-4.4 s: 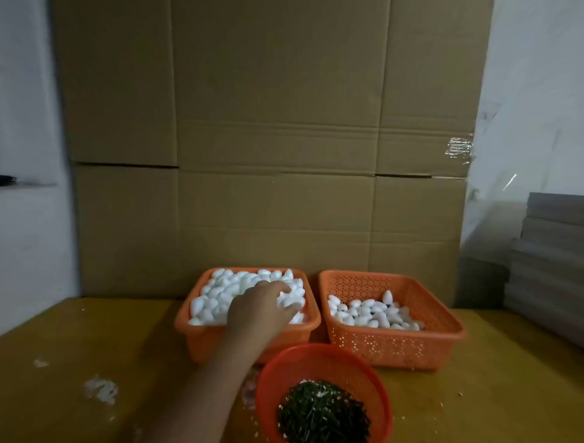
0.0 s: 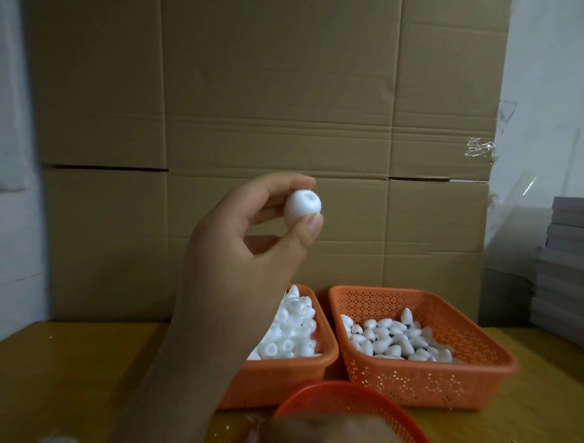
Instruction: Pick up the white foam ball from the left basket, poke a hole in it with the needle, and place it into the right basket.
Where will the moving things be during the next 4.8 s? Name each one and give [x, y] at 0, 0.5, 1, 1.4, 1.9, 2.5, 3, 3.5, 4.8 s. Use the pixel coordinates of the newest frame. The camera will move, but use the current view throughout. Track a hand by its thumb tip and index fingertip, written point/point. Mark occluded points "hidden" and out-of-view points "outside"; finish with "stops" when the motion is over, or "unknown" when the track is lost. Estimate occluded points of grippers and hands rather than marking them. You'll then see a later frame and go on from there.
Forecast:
white egg-shaped foam ball: hidden hidden hidden [319, 339] [317, 358] [319, 373] [318, 371] [312, 359] [306, 332]

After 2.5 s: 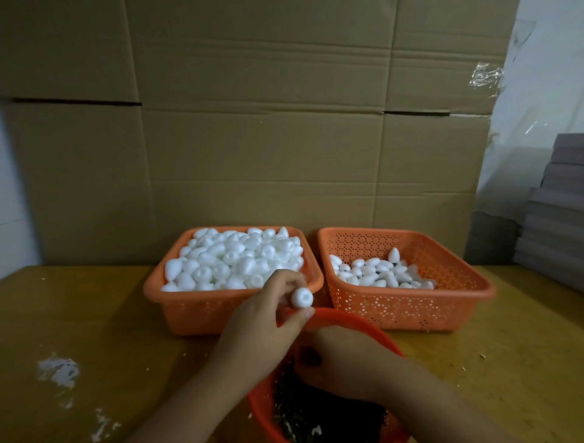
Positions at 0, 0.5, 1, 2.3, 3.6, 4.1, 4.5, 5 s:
white egg-shaped foam ball: [302, 298] [300, 295] [295, 284] [288, 258] [299, 265] [312, 252] [304, 262] [316, 259]
left hand: [313, 310]/[308, 286] [314, 306]/[303, 289] [305, 292]/[307, 270] [288, 263]/[292, 249] [300, 265]/[300, 253] [302, 263]/[298, 236] [302, 271]/[301, 254] [294, 263]/[291, 236]
right hand: [295, 355]/[285, 347] [294, 358]/[284, 346] [294, 358]/[285, 347] [339, 249]/[331, 250] [318, 268]/[314, 273] [334, 251]/[326, 258] [323, 261]/[320, 271] [336, 257]/[330, 264]

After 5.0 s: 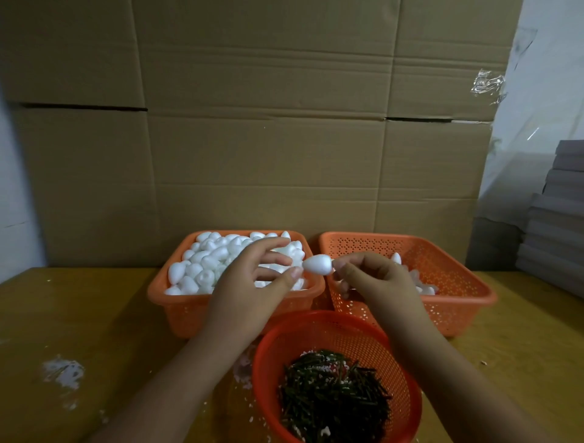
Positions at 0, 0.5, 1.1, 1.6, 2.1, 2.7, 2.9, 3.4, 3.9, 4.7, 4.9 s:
white egg-shaped foam ball: hidden hidden hidden hidden hidden [303, 286] [287, 299] [275, 270] [288, 260] [296, 273] [302, 268]
left hand: [296, 269]/[293, 242] [246, 269]/[255, 258] [232, 272]/[232, 255] [242, 270]/[252, 256] [237, 248]/[252, 250] [317, 269]/[322, 282] [303, 240]/[309, 292] [278, 229]/[294, 267] [307, 256]/[304, 274] [303, 289]/[301, 260] [302, 282]/[309, 255]
right hand: [338, 263]/[331, 270] [386, 257]/[385, 238] [283, 389]/[273, 372] [280, 390]/[274, 372] [279, 390]/[276, 372] [278, 389]/[275, 370] [279, 389]/[276, 370] [278, 389]/[275, 371] [280, 386]/[275, 371] [287, 352]/[286, 354] [285, 357]/[284, 358]

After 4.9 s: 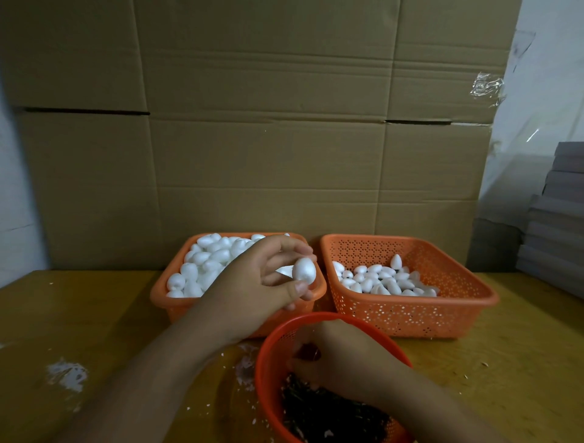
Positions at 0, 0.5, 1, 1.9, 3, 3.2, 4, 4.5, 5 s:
white egg-shaped foam ball: [304, 270] [301, 245] [300, 252] [303, 252] [270, 231] [276, 225] [283, 242] [293, 248] [292, 259]
thin green needle stem: hidden hidden hidden hidden hidden hidden [335, 231] [323, 247] hidden
left hand: [304, 285]/[310, 258] [288, 232]/[312, 257] [313, 242]/[313, 262] [310, 277]/[317, 236] [258, 207]/[301, 250] [262, 215]/[309, 226] [295, 237]/[300, 238] [318, 248]/[306, 250] [317, 253]/[302, 260]
right hand: [288, 359]/[286, 360] [288, 361]/[285, 360] [286, 364]/[285, 363] [285, 366]/[281, 363] [287, 353]/[285, 356] [286, 355]/[285, 357] [359, 229]/[345, 233] [329, 247]/[324, 248] [315, 258]/[317, 269]

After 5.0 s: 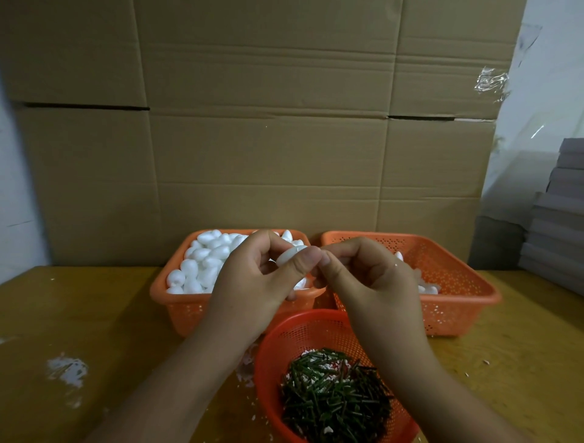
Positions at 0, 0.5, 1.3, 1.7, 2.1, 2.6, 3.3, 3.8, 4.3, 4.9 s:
white egg-shaped foam ball: [292, 256] [332, 242] [333, 260] [319, 247] [338, 244] [326, 258] [314, 238] [310, 257] [301, 251] [304, 248]
thin green needle stem: hidden hidden [352, 252] [340, 240] hidden hidden hidden hidden [324, 243] [325, 246]
left hand: [317, 250]/[302, 257] [286, 226]/[302, 238] [339, 275]/[333, 252] [311, 252]/[326, 249] [308, 249]/[318, 237] [334, 269]/[336, 245] [324, 249]/[322, 244] [335, 265]/[335, 258] [315, 263]/[323, 237] [303, 263]/[308, 220]
right hand: [315, 255]/[317, 266] [352, 232]/[350, 260] [351, 230]/[360, 272] [346, 242]/[332, 239] [356, 232]/[348, 259] [344, 234]/[347, 266] [353, 236]/[335, 248] [324, 252]/[296, 228] [325, 241]/[322, 250] [330, 246]/[324, 255]

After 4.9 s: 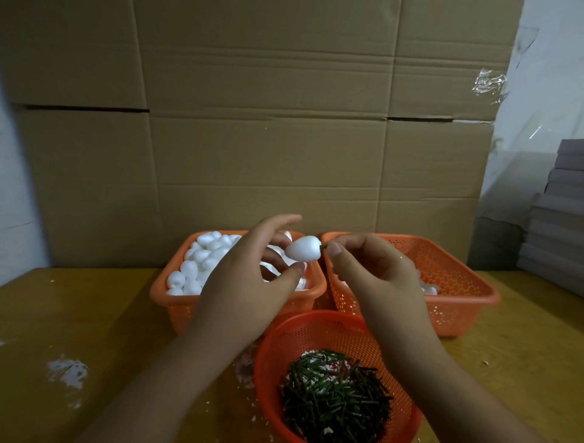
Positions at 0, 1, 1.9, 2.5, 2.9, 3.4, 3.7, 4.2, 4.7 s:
white egg-shaped foam ball: hidden hidden [253, 285] [276, 233] [294, 224] [295, 223] [283, 223] [284, 221] [305, 227]
left hand: [302, 264]/[307, 221] [273, 247]/[284, 239] [265, 279]/[259, 276] [266, 214]/[288, 227] [290, 237]/[305, 200] [307, 232]/[309, 196] [270, 184]/[307, 234] [267, 204]/[316, 218] [303, 237]/[317, 207]
right hand: [329, 247]/[323, 256] [393, 264]/[393, 243] [278, 385]/[269, 374] stops

